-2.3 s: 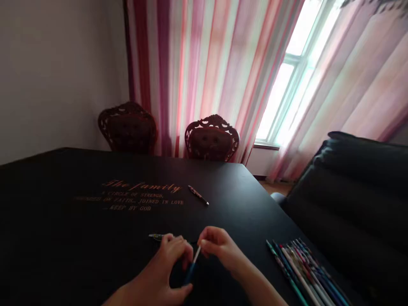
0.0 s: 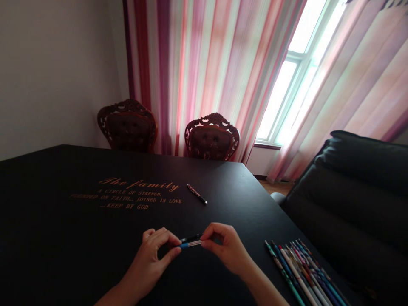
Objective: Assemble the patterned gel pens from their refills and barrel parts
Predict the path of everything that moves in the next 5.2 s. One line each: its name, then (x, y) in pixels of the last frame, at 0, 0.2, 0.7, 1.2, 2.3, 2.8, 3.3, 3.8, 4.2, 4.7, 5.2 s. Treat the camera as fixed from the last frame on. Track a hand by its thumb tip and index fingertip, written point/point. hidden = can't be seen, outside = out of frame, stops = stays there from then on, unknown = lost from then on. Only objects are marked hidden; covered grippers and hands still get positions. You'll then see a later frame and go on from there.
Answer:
left hand: (181, 248)/(180, 248) (181, 249)/(180, 250) (182, 253)/(179, 255) (183, 254)/(181, 257) (179, 247)/(178, 248) (179, 244)/(178, 244) (181, 249)/(178, 251) (182, 251)/(178, 254) (182, 253)/(177, 257) (183, 254)/(177, 258) (187, 254)/(182, 254)
right hand: (200, 244)/(202, 243) (198, 247)/(201, 246) (195, 250)/(199, 249) (191, 251)/(197, 250) (199, 244)/(203, 242) (195, 249)/(200, 246) (195, 250)/(200, 248) (192, 252)/(198, 251) (190, 254)/(197, 252) (188, 258)/(196, 254) (189, 254)/(193, 247)

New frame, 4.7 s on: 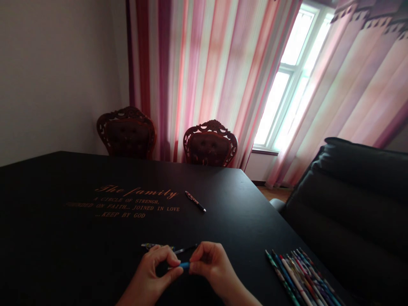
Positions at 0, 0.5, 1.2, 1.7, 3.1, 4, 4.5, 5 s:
blue pen grip section: (184, 266) (187, 262) (218, 225) (212, 232) (205, 234) (207, 236) (208, 235) (202, 242)
white inner pen tube: hidden hidden (212, 226) (206, 235) (198, 233) (201, 237) (202, 236) (193, 244)
blue patterned pen barrel: (150, 247) (150, 247) hidden hidden (160, 236) (165, 242) (165, 245) (170, 250)
gel pen refill: (185, 249) (185, 249) (185, 249) (188, 242) (188, 233) (191, 239) (192, 240) hidden
left hand: (182, 266)/(175, 271) (185, 266)/(180, 266) (174, 251)/(181, 254) (175, 247)/(174, 247) (163, 237)/(165, 237) (170, 243)/(172, 241) (171, 245)/(173, 244) (175, 251)/(177, 249)
right hand: (186, 270)/(194, 266) (187, 266)/(191, 258) (222, 221)/(219, 224) (215, 228)/(214, 229) (209, 235)/(208, 233) (212, 236)/(211, 233) (214, 236)/(212, 233) (205, 246)/(205, 239)

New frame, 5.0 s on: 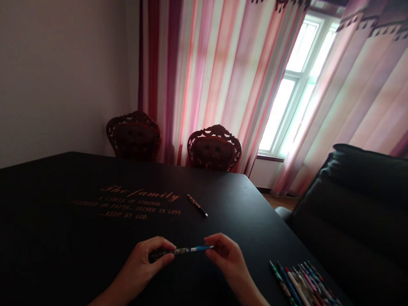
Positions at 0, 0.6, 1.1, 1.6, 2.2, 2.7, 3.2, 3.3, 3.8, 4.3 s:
blue pen grip section: (203, 247) (198, 257) (197, 255) (197, 258) (198, 259) (198, 254) (204, 246) (205, 246) (201, 249) (198, 254)
blue patterned pen barrel: (170, 252) (173, 261) (172, 258) (172, 259) (172, 260) (174, 256) (179, 242) (181, 244) (178, 245) (176, 244)
left hand: (175, 255)/(177, 253) (179, 263)/(179, 263) (177, 260)/(178, 258) (179, 261)/(179, 259) (178, 263)/(180, 261) (177, 249)/(179, 244) (165, 232)/(175, 242) (165, 233)/(177, 243) (167, 235)/(174, 245) (160, 228)/(173, 243)
right hand: (205, 252)/(205, 244) (202, 250)/(204, 269) (203, 253)/(205, 269) (203, 254)/(203, 266) (205, 250)/(207, 273) (202, 255)/(202, 255) (208, 249)/(207, 248) (208, 248)/(208, 248) (205, 252)/(205, 252) (204, 255)/(201, 255)

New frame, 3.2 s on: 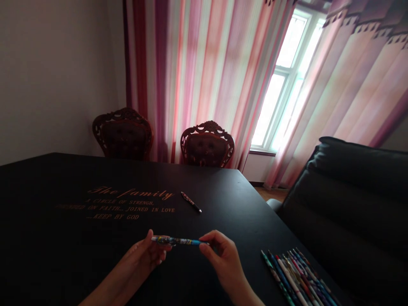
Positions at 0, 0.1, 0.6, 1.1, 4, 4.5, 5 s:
blue pen grip section: (197, 242) (198, 243) (194, 245) (191, 250) hidden hidden hidden
pink and black patterned pen barrel: (188, 199) (188, 199) (188, 199) (188, 199) hidden hidden (168, 244)
black pen grip section: (198, 208) (198, 208) (198, 208) (198, 208) hidden hidden (190, 241)
right hand: (201, 245)/(200, 244) (201, 244)/(201, 244) (198, 248)/(198, 247) (196, 251)/(194, 252) unknown

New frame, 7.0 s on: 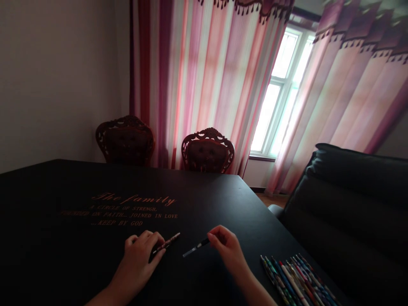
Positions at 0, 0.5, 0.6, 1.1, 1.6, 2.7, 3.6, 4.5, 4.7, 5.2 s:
black pen grip section: (204, 242) (198, 246) (200, 240) (192, 254) (191, 253) (205, 247) (209, 237) (205, 239) (207, 237) (197, 248)
gel pen refill: (191, 252) (181, 253) (182, 248) (176, 256) (176, 255) (178, 251) (178, 246) (179, 246) (180, 242) (179, 250)
left hand: (165, 249)/(166, 246) (170, 258)/(170, 261) (170, 254)/(169, 257) (169, 251)/(164, 266) (170, 256)/(165, 257) (164, 260)/(164, 256) (163, 259)/(169, 256) (167, 249)/(164, 251) (166, 247)/(164, 250) (169, 253)/(167, 255)
right hand: (208, 234)/(210, 240) (201, 243)/(201, 243) (204, 239)/(203, 239) (197, 243)/(199, 263) (196, 247)/(198, 260) (205, 246)/(204, 245) (206, 239)/(206, 236) (204, 240)/(202, 237) (207, 238)/(204, 236) (198, 250)/(196, 244)

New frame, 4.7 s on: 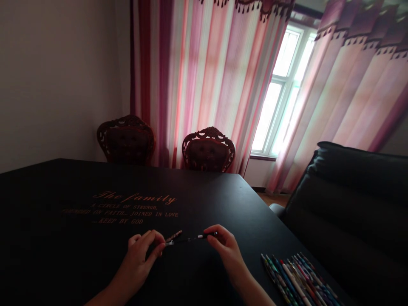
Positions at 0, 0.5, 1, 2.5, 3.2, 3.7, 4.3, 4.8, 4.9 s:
pink and black patterned pen barrel: (171, 238) (171, 239) (168, 241) (172, 242) (176, 253) (175, 245) stops
black pen grip section: (207, 235) (197, 246) (198, 244) (202, 240) (202, 250) (203, 240) (200, 244) stops
left hand: (166, 245)/(164, 248) (169, 251)/(167, 253) (167, 254)/(168, 238) (165, 242)/(165, 244) (168, 256)/(166, 256) (167, 248)/(166, 249) stops
right hand: (207, 236)/(204, 234) (198, 249)/(196, 243) (199, 246)/(197, 242) (204, 242)/(202, 238) (203, 234)/(210, 265) (201, 242)/(200, 238) (206, 235)/(201, 254) (202, 238)/(204, 249) (202, 237)/(206, 255)

